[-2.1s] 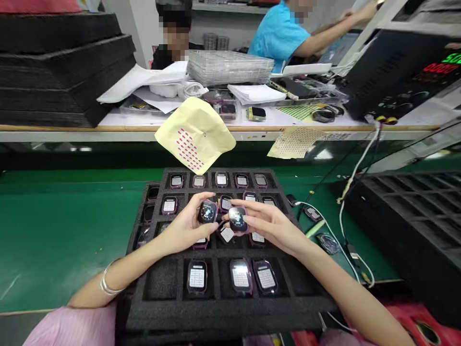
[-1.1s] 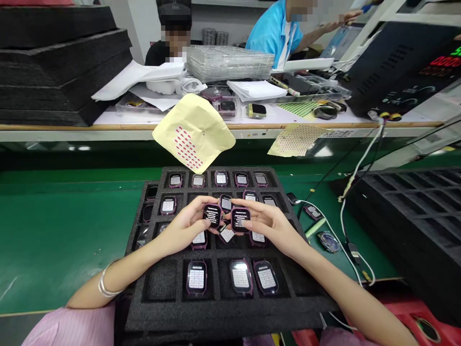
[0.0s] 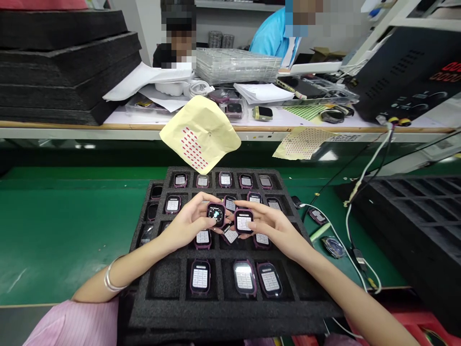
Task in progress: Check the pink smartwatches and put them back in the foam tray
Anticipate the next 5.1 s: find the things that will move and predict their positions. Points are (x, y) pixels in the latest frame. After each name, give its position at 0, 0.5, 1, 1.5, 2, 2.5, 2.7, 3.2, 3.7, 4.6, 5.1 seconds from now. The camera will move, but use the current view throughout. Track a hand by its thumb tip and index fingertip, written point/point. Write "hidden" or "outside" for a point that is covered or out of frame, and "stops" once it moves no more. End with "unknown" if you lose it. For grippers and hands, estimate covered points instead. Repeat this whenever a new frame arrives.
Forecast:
pink smartwatch with dark clock face: (215, 214) (202, 212) (204, 215) (204, 214) (202, 215) (201, 214) (208, 211) (213, 213) (210, 213) (201, 213) (202, 210)
left hand: (219, 219)/(221, 204) (215, 216)/(212, 206) (212, 222)/(215, 211) (213, 219)/(215, 208) (210, 220)/(212, 211) (211, 217)/(212, 210) (220, 222)/(217, 203) (215, 218)/(221, 200) (221, 220)/(218, 204) (209, 217)/(210, 208) (211, 215)/(212, 205)

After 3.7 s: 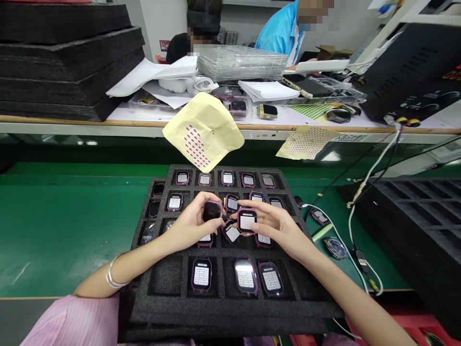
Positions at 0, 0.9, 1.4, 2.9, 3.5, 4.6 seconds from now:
pink smartwatch with dark clock face: (212, 211) (203, 211) (205, 208) (204, 208) (213, 204) (203, 208)
left hand: (223, 219)/(220, 203) (211, 216)/(212, 206) (213, 214)/(214, 203) (212, 213)/(213, 203) (214, 206)/(220, 192) (211, 214)/(209, 203)

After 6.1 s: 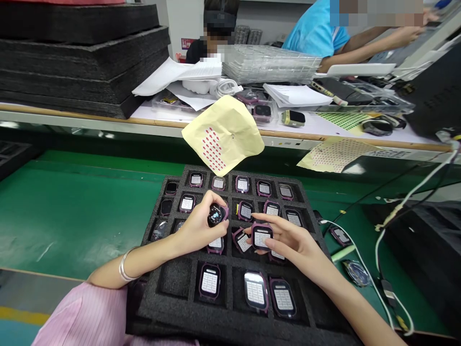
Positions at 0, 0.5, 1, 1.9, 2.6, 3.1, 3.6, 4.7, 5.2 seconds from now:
pink smartwatch with dark clock face: (217, 214) (216, 216) (217, 216) (223, 211) (228, 214) (217, 216) stops
left hand: (223, 221)/(223, 209) (221, 223)/(222, 210) (223, 222)/(223, 209) (232, 221)/(230, 203) (230, 220)/(233, 204) (223, 222)/(223, 210) (223, 222)/(223, 211) (223, 220)/(223, 209) (222, 217)/(222, 207)

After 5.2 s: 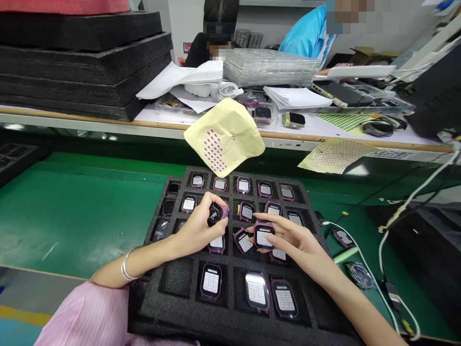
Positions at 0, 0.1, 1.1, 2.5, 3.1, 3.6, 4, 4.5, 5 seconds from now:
pink smartwatch with dark clock face: (217, 214) (216, 213) (227, 214) (138, 207) (142, 210) stops
pink smartwatch with lit screen: (264, 236) (264, 236) (266, 234) (264, 222) (252, 241) (236, 222) (234, 228) (245, 228) (253, 228)
pink smartwatch with lit screen: hidden hidden hidden (186, 226) (186, 226) (189, 228) (192, 233) (186, 207) (206, 202)
left hand: (223, 217)/(223, 207) (226, 217)/(223, 207) (226, 217)/(234, 201) (147, 208)/(142, 200) (171, 239)/(182, 233) (178, 242)/(183, 235) (189, 241)/(186, 234) (188, 227)/(190, 202) (213, 221)/(219, 193)
right hand: (266, 231)/(254, 213) (266, 232)/(255, 214) (268, 230)/(256, 213) (259, 235)/(256, 201) (246, 260)/(244, 218) (234, 239)/(229, 200) (232, 239)/(225, 209) (246, 229)/(236, 204) (262, 215)/(243, 202)

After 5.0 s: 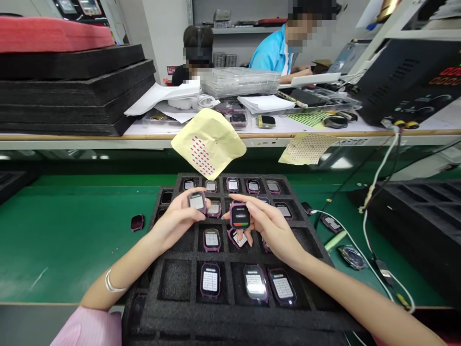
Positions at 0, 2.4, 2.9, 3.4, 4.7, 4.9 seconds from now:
pink smartwatch with lit screen: (240, 216) hidden hidden (236, 207) (242, 216) (245, 219)
pink smartwatch with lit screen: (197, 203) hidden hidden hidden (200, 219) (200, 221)

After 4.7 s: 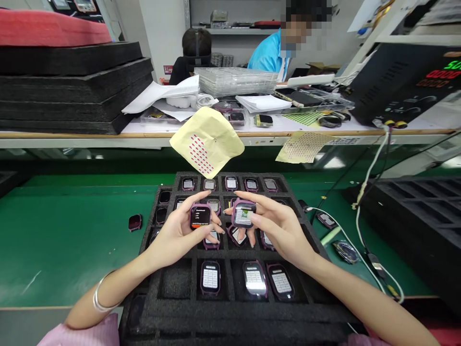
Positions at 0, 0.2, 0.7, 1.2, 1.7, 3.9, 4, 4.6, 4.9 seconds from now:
pink smartwatch with lit screen: (243, 213) (246, 216) (242, 216) (259, 227) (285, 255) hidden hidden (328, 288) hidden
pink smartwatch with lit screen: (201, 217) (201, 220) (199, 217) (195, 227) (190, 266) hidden hidden (181, 285) (181, 285)
pink smartwatch with lit screen: (210, 277) (210, 277) (210, 277) (210, 277) (210, 277) hidden (222, 243) (227, 235) (225, 234)
pink smartwatch with lit screen: (281, 282) (281, 282) (281, 282) (281, 282) (281, 282) (298, 302) (301, 302) (300, 290) (296, 252)
left hand: (215, 226)/(212, 192) (214, 228)/(214, 196) (214, 232)/(211, 193) (212, 247)/(207, 198) (189, 275)/(194, 242) unknown
right hand: (247, 214)/(237, 191) (247, 211)/(236, 193) (241, 229)/(234, 192) (260, 244)/(251, 200) (286, 280)/(271, 226) (292, 318)/(294, 290) (297, 318)/(286, 287) (307, 306)/(276, 259) (305, 275)/(275, 227)

